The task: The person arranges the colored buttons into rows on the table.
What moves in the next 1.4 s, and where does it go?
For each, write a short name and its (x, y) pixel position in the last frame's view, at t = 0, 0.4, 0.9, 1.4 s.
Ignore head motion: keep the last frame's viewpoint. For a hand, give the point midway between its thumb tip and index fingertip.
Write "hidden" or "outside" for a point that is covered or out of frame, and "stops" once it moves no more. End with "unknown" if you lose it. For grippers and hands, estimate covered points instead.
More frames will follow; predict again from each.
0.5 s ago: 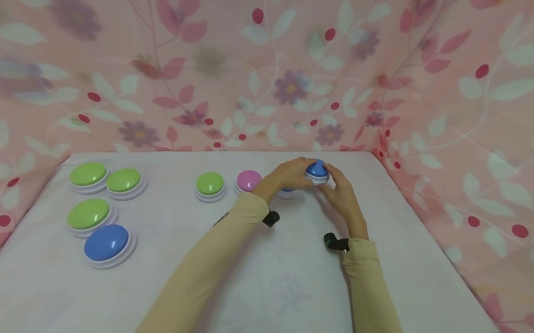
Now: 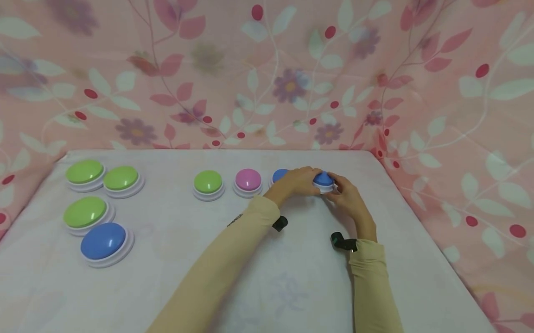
left hand: (321, 181) (320, 183) (317, 183) (303, 175)

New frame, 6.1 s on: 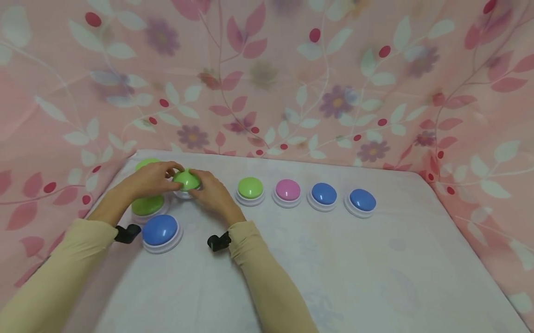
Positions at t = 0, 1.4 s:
green button with white base: (187, 182) (205, 169)
left hand: (181, 180) (196, 177)
right hand: (186, 182) (205, 164)

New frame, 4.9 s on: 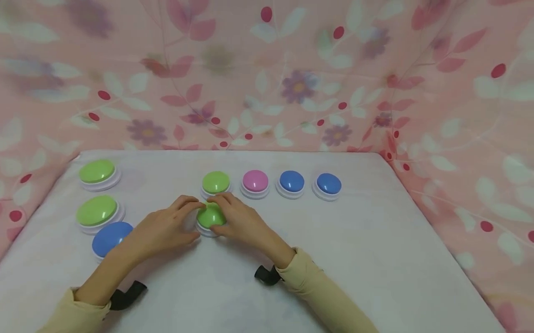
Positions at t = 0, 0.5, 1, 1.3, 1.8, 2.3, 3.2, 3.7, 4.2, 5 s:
blue button with white base: (113, 240) (113, 240) (115, 240) (115, 241) (116, 241) (116, 240) (136, 203) (183, 192) (231, 195) (260, 210)
left hand: (198, 223) (151, 225) (117, 243) (117, 244) (116, 245) (116, 243) (135, 208) (181, 198) (227, 203) (258, 214)
right hand: (207, 216) (161, 226) (119, 250) (118, 259) (120, 259) (120, 257) (138, 211) (185, 198) (235, 203) (263, 215)

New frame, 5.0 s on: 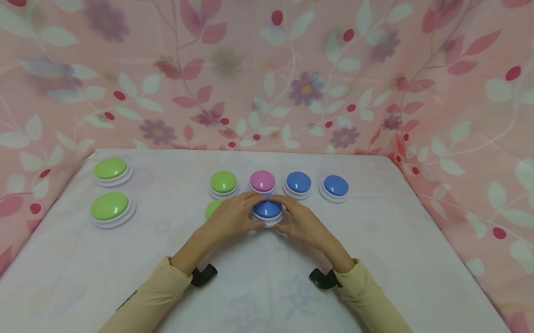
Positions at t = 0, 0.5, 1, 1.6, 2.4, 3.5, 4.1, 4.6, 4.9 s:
left hand: (265, 214) (261, 216) (260, 216) (252, 209) (162, 199) (106, 206) stops
right hand: (270, 215) (271, 216) (270, 217) (258, 209) (193, 206) (108, 235) (103, 240) stops

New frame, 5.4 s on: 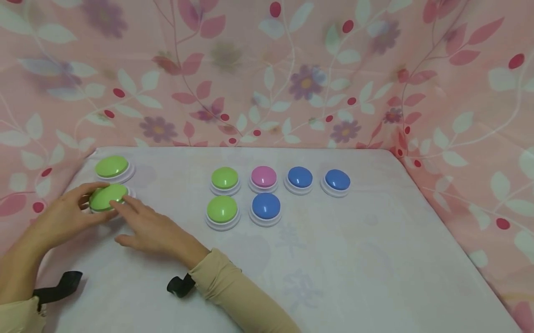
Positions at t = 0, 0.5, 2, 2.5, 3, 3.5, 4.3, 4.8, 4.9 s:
green button with white base: (110, 198) (108, 190) (211, 167) (258, 176) (299, 189) (308, 203) (308, 210) stops
left hand: (107, 200) (105, 192) (202, 172) (249, 184) (294, 199) (305, 211) (302, 217) (300, 215) (299, 213)
right hand: (108, 222) (114, 209) (212, 173) (262, 182) (302, 196) (310, 206) (307, 213) stops

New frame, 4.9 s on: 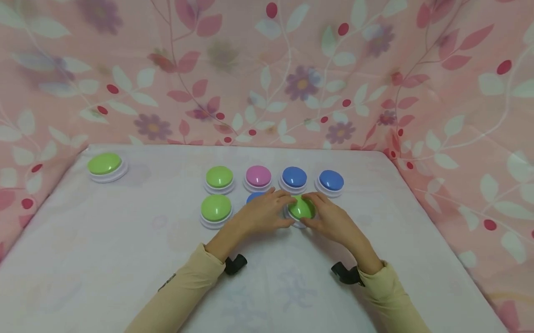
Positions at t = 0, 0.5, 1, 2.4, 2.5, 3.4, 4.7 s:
green button with white base: (106, 166) (106, 166) (106, 166) (109, 168) (109, 166) (115, 177) (136, 195)
left hand: (294, 213) (269, 192) (195, 158) (111, 165) (110, 164) (118, 176) (131, 198)
right hand: (300, 210) (280, 185) (226, 158) (125, 189) (127, 189) (143, 189) (147, 193)

